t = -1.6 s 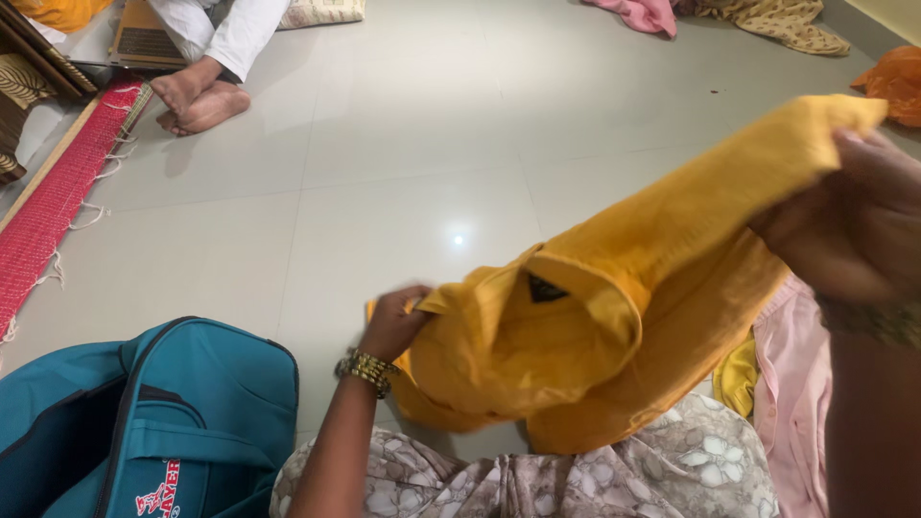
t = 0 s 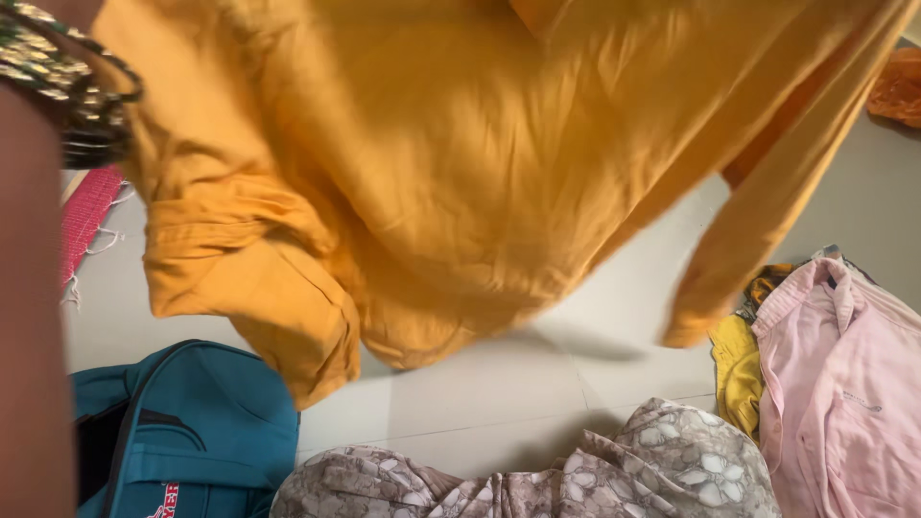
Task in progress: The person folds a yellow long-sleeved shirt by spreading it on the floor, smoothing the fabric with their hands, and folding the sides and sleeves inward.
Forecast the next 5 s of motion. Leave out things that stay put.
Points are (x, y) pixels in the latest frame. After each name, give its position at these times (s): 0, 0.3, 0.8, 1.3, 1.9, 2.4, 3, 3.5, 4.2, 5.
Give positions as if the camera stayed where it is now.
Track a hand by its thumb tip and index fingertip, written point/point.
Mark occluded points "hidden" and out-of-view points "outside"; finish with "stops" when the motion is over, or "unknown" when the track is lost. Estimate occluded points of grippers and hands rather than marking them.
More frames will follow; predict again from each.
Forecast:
yellow long-sleeved shirt: (460, 165) (549, 200) outside (770, 310) (506, 265) (491, 261) (496, 265) (501, 268) (515, 304) (497, 293)
left hand: (105, 9)/(111, 17) (517, 102)/(509, 121) (917, 253)/(856, 248) (656, 302)/(651, 306) (377, 323)/(362, 327) (470, 424)/(482, 382) (444, 408)/(442, 414) (416, 411)/(401, 375) (408, 379)/(400, 382) (421, 327)/(406, 303)
right hand: (561, 275)/(559, 266) (548, 294)/(547, 278) (556, 157)/(572, 136) (572, 56)/(597, 38) (474, 227)/(475, 190) (591, 388)/(595, 354) (625, 370)/(626, 363) (672, 363)/(689, 334) (687, 334)/(682, 314) (516, 386)/(504, 350)

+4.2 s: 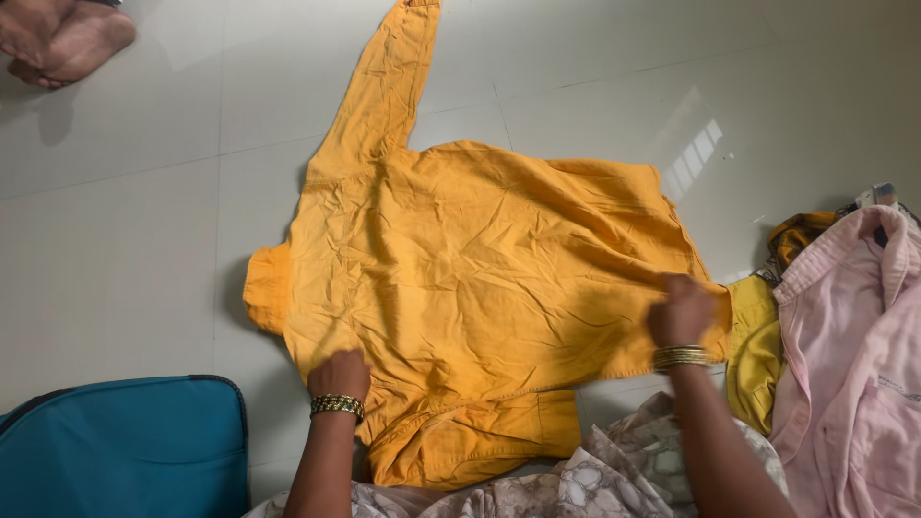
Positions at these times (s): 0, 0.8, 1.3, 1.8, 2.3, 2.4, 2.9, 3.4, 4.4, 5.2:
yellow long-sleeved shirt: (482, 281) (461, 271) (461, 271) (451, 276) (441, 276) (436, 274) (437, 273) (437, 276) (444, 272) (457, 268)
left hand: (367, 374)/(359, 376) (378, 313)/(359, 286) (243, 295)/(215, 286) (247, 290)/(237, 286) (255, 269)/(240, 285) (242, 264)/(226, 282) (239, 278)/(242, 274) (262, 280)/(243, 269) (264, 317)/(245, 320) (270, 322)/(259, 326)
right hand: (667, 302)/(662, 280) (485, 378)/(471, 340) (487, 377)/(475, 342) (489, 379)/(475, 346) (488, 382)/(474, 349) (488, 382)/(475, 349) (489, 382)/(474, 348) (488, 381)/(472, 347) stops

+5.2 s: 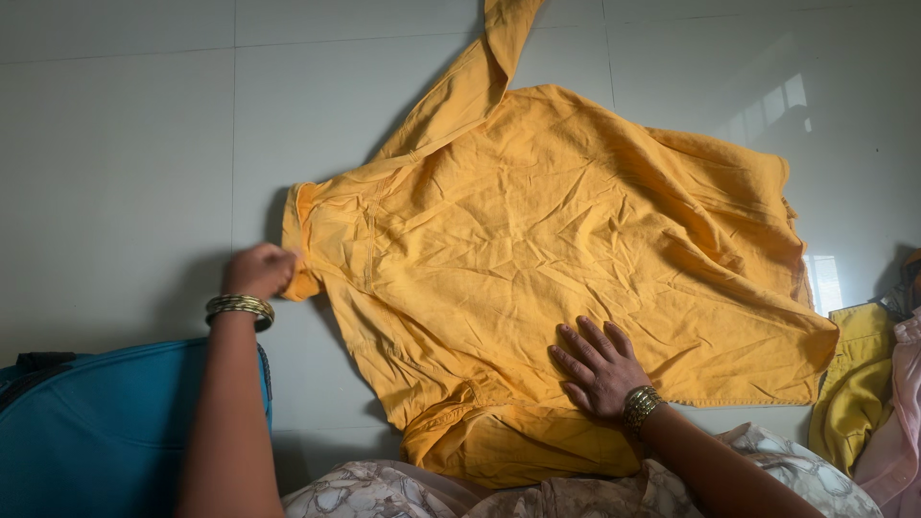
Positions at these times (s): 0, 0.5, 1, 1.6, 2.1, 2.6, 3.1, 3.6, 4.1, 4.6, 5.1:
yellow long-sleeved shirt: (547, 252) (545, 253) (547, 256) (535, 258) (520, 257) (516, 263) (511, 263) (514, 260) (516, 266) (512, 268) (527, 265)
left hand: (306, 276)/(292, 279) (265, 283)/(274, 276) (287, 279)/(266, 284) (392, 235)/(404, 221) (303, 167)/(278, 140) (387, 250)/(359, 212) (429, 261)/(409, 222) stops
right hand: (565, 383)/(555, 345) (565, 382)/(553, 345) (567, 383)/(555, 345) (563, 387)/(552, 347) (560, 390)/(548, 350) (558, 401)/(545, 353) (595, 335)/(596, 293) (742, 158)/(740, 176) (689, 293)/(685, 284) (681, 260)/(689, 236) (778, 104)/(782, 79)

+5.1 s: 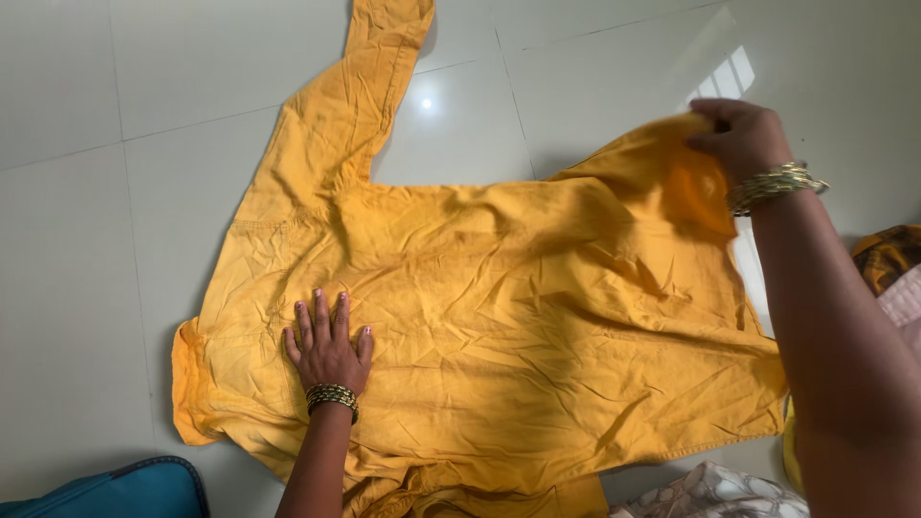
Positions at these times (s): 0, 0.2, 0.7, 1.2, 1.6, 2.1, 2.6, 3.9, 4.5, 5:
yellow long-sleeved shirt: (468, 324) (466, 320) (462, 314) (461, 310) (449, 307) (465, 310) (464, 303) (492, 336) (507, 320) (492, 319)
left hand: (366, 328)/(343, 292) (365, 328)/(341, 293) (362, 328)/(337, 294) (356, 217)/(364, 186) (424, 250)/(403, 210) (287, 320)/(245, 294) (469, 488)/(468, 436) (474, 517)/(462, 503) outside outside
right hand: (696, 128)/(697, 101) (690, 140)/(691, 127) (601, 185)/(599, 156) (593, 216)/(601, 199) (541, 206)/(561, 159) (754, 271)/(787, 251) (731, 361)/(740, 352) (780, 318)/(781, 312) (606, 399)/(621, 335) (606, 408)/(631, 322)

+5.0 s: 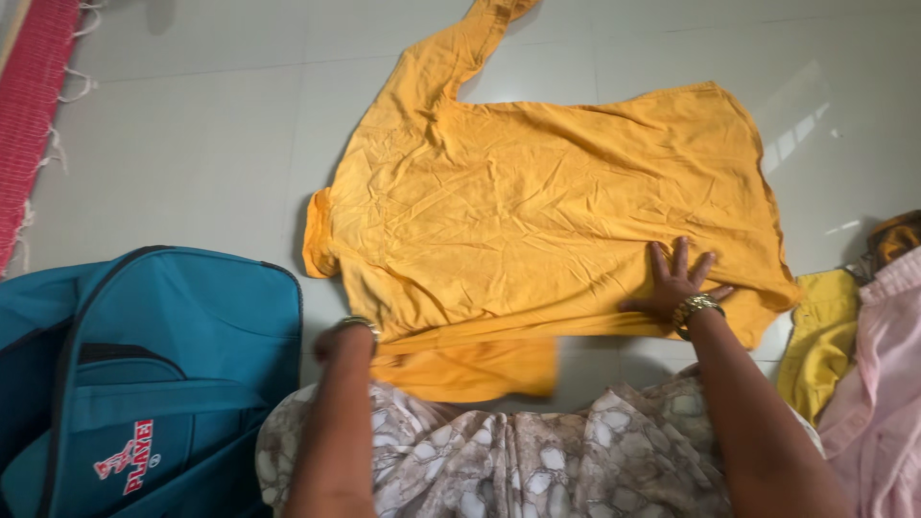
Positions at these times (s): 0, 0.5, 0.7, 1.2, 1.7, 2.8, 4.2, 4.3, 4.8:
yellow long-sleeved shirt: (532, 216) (531, 227) (538, 229) (534, 224) (544, 225) (538, 235) (504, 219) (501, 221) (508, 209)
left hand: (387, 369)/(350, 342) (406, 378)/(374, 350) (391, 381)/(359, 371) (489, 380)/(498, 372) (352, 362)/(348, 358) (402, 352)/(400, 324) (498, 282)/(490, 244) (488, 292)/(480, 258) (499, 282)/(492, 245)
right hand: (617, 313)/(652, 248) (617, 309)/(649, 245) (619, 307)/(652, 245) (615, 305)/(648, 244) (620, 306)/(656, 245) (613, 322)/(613, 301) (604, 235)/(616, 210) (656, 220)/(680, 200) (732, 166)/(746, 168)

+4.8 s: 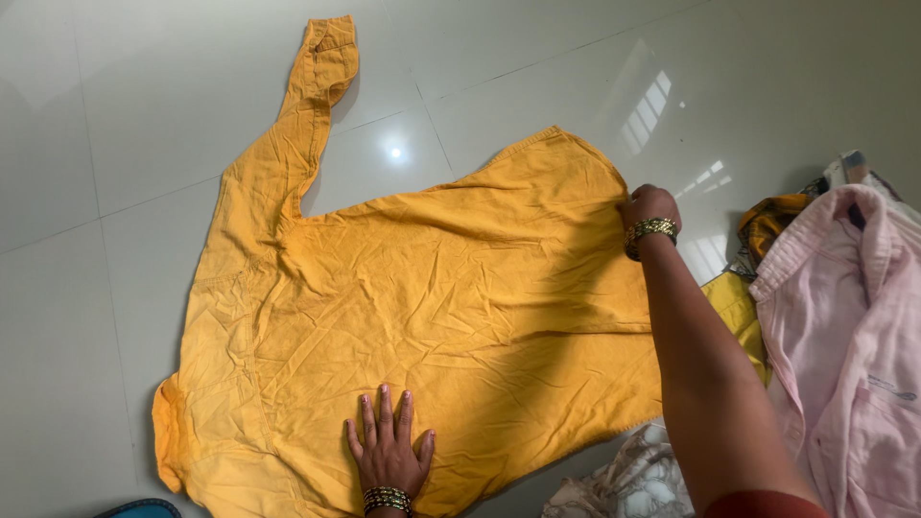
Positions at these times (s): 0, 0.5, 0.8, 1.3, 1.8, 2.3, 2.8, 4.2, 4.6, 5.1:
yellow long-sleeved shirt: (410, 331) (406, 335) (414, 332) (417, 333) (431, 325) (434, 321) (436, 326) (454, 342) stops
left hand: (429, 429)/(406, 390) (427, 430)/(403, 390) (426, 427)/(403, 388) (426, 427)/(402, 388) (431, 428)/(405, 386) (430, 426)/(403, 386) (429, 429)/(406, 390) (253, 459)/(216, 455) (248, 496)/outside (263, 439)/(236, 444)
right hand: (619, 201)/(633, 197) (555, 248)/(554, 243) (620, 193)/(622, 192) (569, 195)/(566, 172) (566, 146)/(568, 127) (528, 144)/(544, 113) (458, 323)/(454, 283) (530, 358)/(543, 318) (534, 358)/(546, 318) (537, 361)/(549, 320)

